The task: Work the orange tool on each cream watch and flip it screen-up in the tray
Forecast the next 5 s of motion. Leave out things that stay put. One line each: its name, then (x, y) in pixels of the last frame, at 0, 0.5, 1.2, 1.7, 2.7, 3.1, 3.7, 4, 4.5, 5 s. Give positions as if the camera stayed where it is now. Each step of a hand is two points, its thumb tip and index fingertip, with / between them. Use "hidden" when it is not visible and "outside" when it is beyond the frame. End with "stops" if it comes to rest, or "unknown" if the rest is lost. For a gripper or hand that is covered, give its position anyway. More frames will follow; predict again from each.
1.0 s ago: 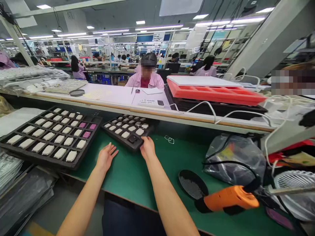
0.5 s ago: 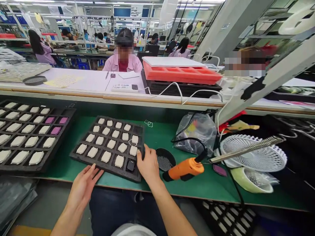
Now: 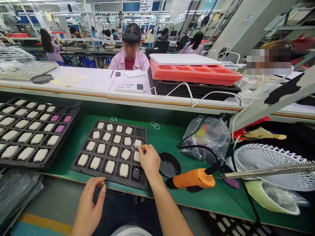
orange electric screwdriver: (192, 180) (192, 180) (168, 143) (166, 149) (163, 146) (168, 147) (159, 143) stops
round black screw dish: (169, 166) (169, 166) (170, 163) (177, 168) (172, 167) (171, 170) (170, 166) (169, 167) (174, 167) (172, 167)
thin white gasket ring: (135, 147) (137, 155) hidden hidden hidden hidden hidden hidden hidden hidden
left hand: (107, 186)/(104, 179) (131, 181)/(133, 177) (173, 163)/(165, 157) (169, 163)/(162, 158) (165, 159)/(160, 155) (167, 159)/(164, 155) (162, 156)/(157, 150) stops
right hand: (138, 144)/(142, 141) (139, 159)/(142, 152) (168, 166)/(173, 156) (172, 172)/(176, 160) (167, 170)/(172, 158) (166, 176)/(172, 157) (165, 169)/(171, 156) (166, 171)/(170, 158) (170, 171)/(174, 158) (168, 170)/(172, 158)

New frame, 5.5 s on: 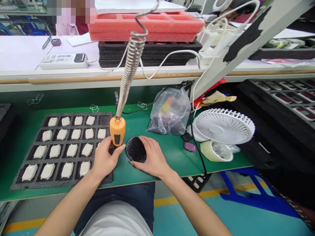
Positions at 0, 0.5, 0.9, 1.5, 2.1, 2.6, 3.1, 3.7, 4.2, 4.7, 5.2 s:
right hand: (136, 152)/(138, 138) (135, 151)/(140, 139) (132, 151)/(139, 137) (129, 156)/(135, 139) (133, 153)/(137, 138) (132, 154)/(136, 137) (130, 157)/(133, 139) (137, 155)/(135, 140) (137, 148)/(138, 138) (138, 151)/(139, 138) (139, 150)/(140, 138)

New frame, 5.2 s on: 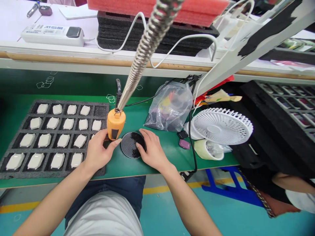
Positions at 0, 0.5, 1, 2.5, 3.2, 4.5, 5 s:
orange electric screwdriver: (116, 125) (116, 125) (117, 125) (117, 126) (119, 125) (159, 157) (163, 156)
left hand: (119, 139)/(115, 133) (119, 139)/(115, 134) (120, 140)/(115, 134) (120, 140)/(116, 134) (119, 140)/(115, 134) (85, 161)/(80, 153) (92, 156)/(90, 151)
right hand: (134, 145)/(136, 132) (134, 147)/(136, 133) (135, 148)/(136, 133) (135, 150)/(134, 133) (133, 139)/(134, 131) (152, 171)/(157, 141) (158, 166)/(155, 143)

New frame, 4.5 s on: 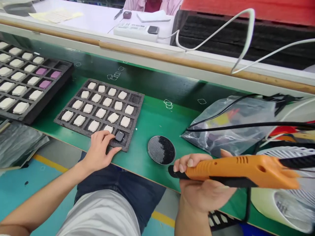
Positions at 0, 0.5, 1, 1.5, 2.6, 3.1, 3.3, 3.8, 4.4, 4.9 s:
orange electric screwdriver: (231, 171) (237, 173) (190, 156) (192, 161) (176, 164) (196, 177) (201, 181) (218, 192) (215, 178) (195, 167)
watch with black screen: (120, 136) (123, 140) (147, 162) (148, 163) (148, 163) (148, 162) (149, 161) (149, 162) stops
left hand: (118, 145)/(115, 137) (127, 143)/(127, 138) (145, 167)/(150, 158) (142, 167)/(152, 164) (145, 167)/(153, 165) (152, 164)/(150, 159) (152, 161)/(152, 160) (160, 161)/(162, 159) (154, 163)/(159, 163) (147, 169)/(153, 165)
right hand: (219, 183)/(228, 153) (227, 181)/(218, 156) (206, 166)/(191, 149) (206, 163)/(191, 152) (181, 174)/(173, 167) (205, 184)/(191, 175) unknown

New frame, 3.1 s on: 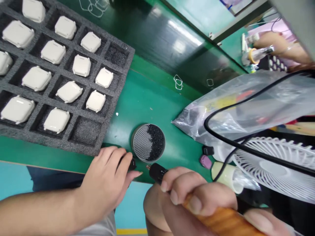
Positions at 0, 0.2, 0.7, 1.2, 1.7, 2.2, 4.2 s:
orange electric screwdriver: (212, 215) (223, 227) outside outside (215, 200) (199, 185) hidden
left hand: (134, 167)/(132, 157) (134, 162)/(135, 158) (146, 162)/(149, 159) (137, 164)/(143, 163) (127, 172)/(135, 166) (125, 171)/(136, 165) (128, 174)/(137, 165)

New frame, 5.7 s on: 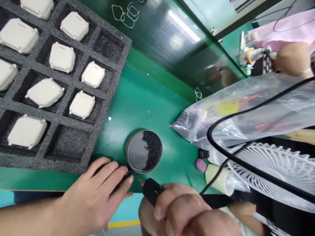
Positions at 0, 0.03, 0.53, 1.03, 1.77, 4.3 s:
orange electric screwdriver: (182, 220) (181, 219) (172, 213) (166, 208) (202, 224) (210, 235)
left hand: (128, 192)/(133, 178) (128, 192)/(133, 178) (128, 192)/(133, 178) (125, 189)/(132, 177) (123, 192)/(129, 181) (122, 198)/(132, 182)
right hand: outside outside (209, 231)/outside (166, 216)/(154, 233) outside/(229, 227) outside

